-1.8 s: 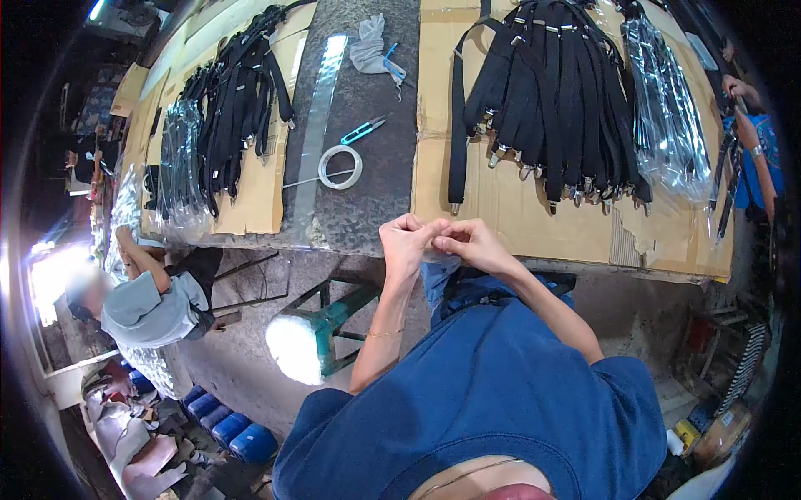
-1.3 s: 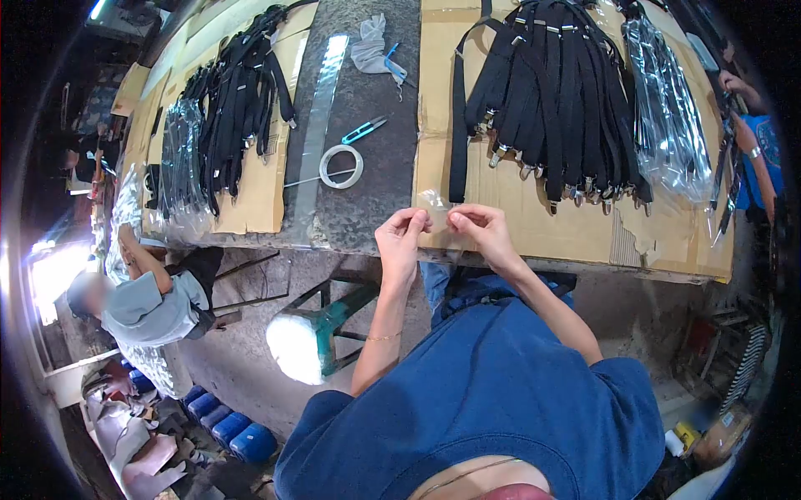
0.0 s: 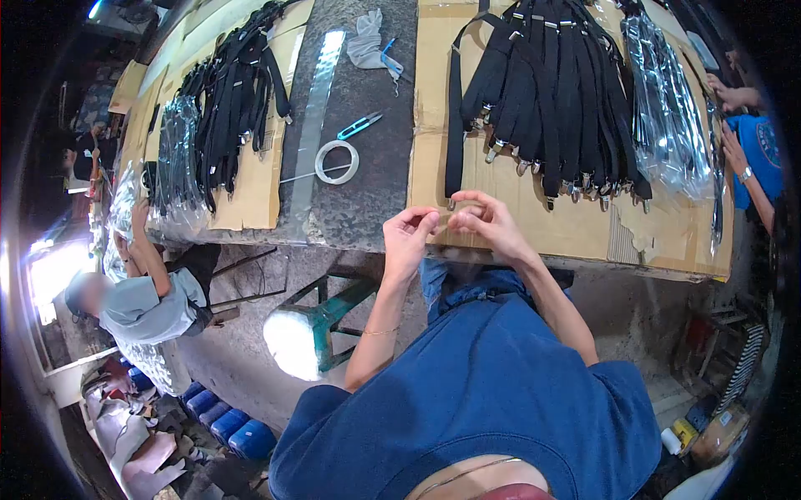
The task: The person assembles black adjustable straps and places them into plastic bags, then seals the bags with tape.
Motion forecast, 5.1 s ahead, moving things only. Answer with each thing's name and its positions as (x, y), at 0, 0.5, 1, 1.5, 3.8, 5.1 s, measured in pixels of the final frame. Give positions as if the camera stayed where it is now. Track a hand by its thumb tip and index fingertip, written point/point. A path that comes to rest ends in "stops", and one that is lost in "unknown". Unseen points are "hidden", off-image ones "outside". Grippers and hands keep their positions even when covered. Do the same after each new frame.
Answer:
clear plastic sleeve bag: (451, 240) hidden hidden hidden (436, 237) (409, 331)
left hand: (434, 213)/(435, 210) (448, 266)/(439, 256) (488, 252)/(484, 234) (409, 280)/(407, 279) (384, 355)/(387, 353) (407, 382)/(409, 383)
right hand: (457, 224)/(453, 201) (481, 268)/(492, 254) (486, 268)/(490, 250) (474, 275)/(478, 251) (436, 231)/(439, 231) (412, 264)/(411, 267)

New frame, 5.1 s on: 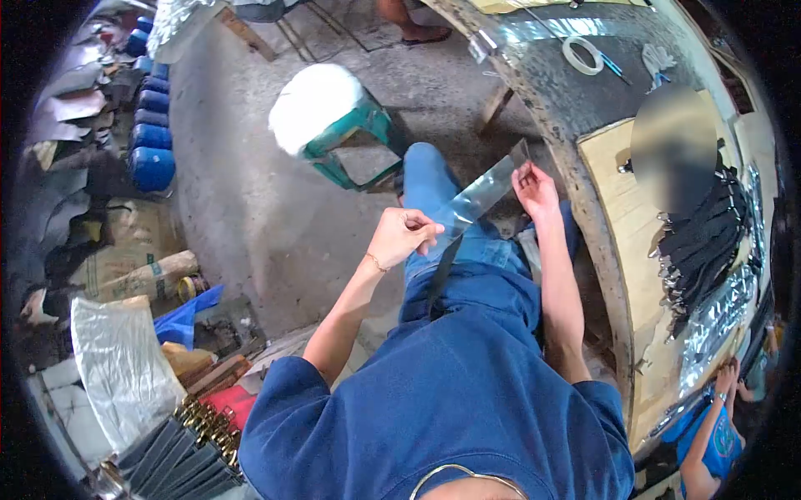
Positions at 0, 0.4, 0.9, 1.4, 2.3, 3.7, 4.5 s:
clear plastic sleeve bag: (481, 195) (485, 181) (476, 241) (506, 191) (515, 169) (535, 188) (545, 180)
left hand: (440, 227)/(436, 231) (399, 261)/(390, 240) (465, 199)/(452, 234) (502, 172)/(515, 178) (521, 95)/(523, 96) (552, 173)/(554, 170) (541, 163)/(541, 167)
right hand: (531, 163)/(528, 163) (496, 189)/(495, 187) (496, 257)/(503, 258) (496, 250)/(499, 250) (534, 216)/(538, 202) (534, 193)/(526, 191) (546, 190)/(539, 191)

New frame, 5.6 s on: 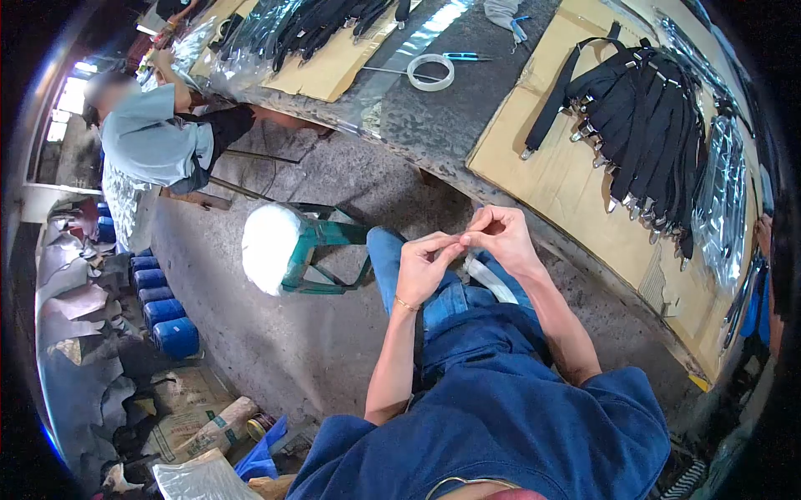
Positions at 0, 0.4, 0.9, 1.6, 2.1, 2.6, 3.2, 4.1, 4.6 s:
clear plastic sleeve bag: (461, 254) (467, 259) (465, 264) (469, 260) (470, 258) (477, 254) (467, 247) (472, 241) (466, 254)
left hand: (460, 246)/(462, 241) (465, 251)/(463, 247) (465, 256)/(462, 245) (467, 253)/(467, 251) (470, 251)/(466, 255) (475, 260)/(469, 263) (459, 239)/(461, 235) (463, 234)/(460, 231) (462, 241)/(461, 238)
right hand: (464, 237)/(469, 232) (466, 240)/(463, 224) (466, 251)/(493, 238) (470, 237)/(467, 235) (470, 235)/(464, 235) (476, 240)/(478, 218) (475, 234)/(473, 215) (484, 221)/(482, 218) (477, 236)/(483, 230)

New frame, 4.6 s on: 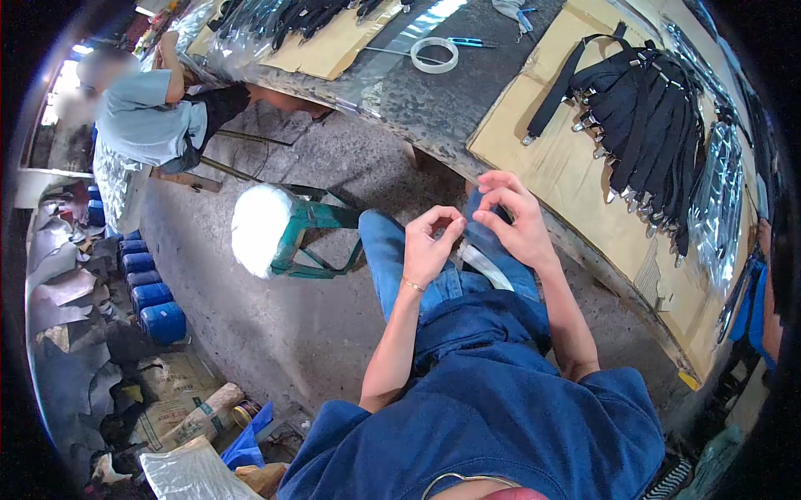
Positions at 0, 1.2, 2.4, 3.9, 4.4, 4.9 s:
clear plastic sleeve bag: (466, 235) (473, 241) hidden (519, 243) (506, 244) (497, 235)
black adjustable strap with metal clips: (562, 82) (562, 82) (567, 100) (551, 124) (559, 120) (559, 117)
left hand: (462, 222)/(460, 218) (477, 226)/(476, 224) unknown
right hand: (478, 217)/(485, 210) (517, 168)/(521, 160) (549, 171)/(572, 159) (536, 229)/(536, 217) (526, 194)/(527, 204) (531, 192)/(528, 177)

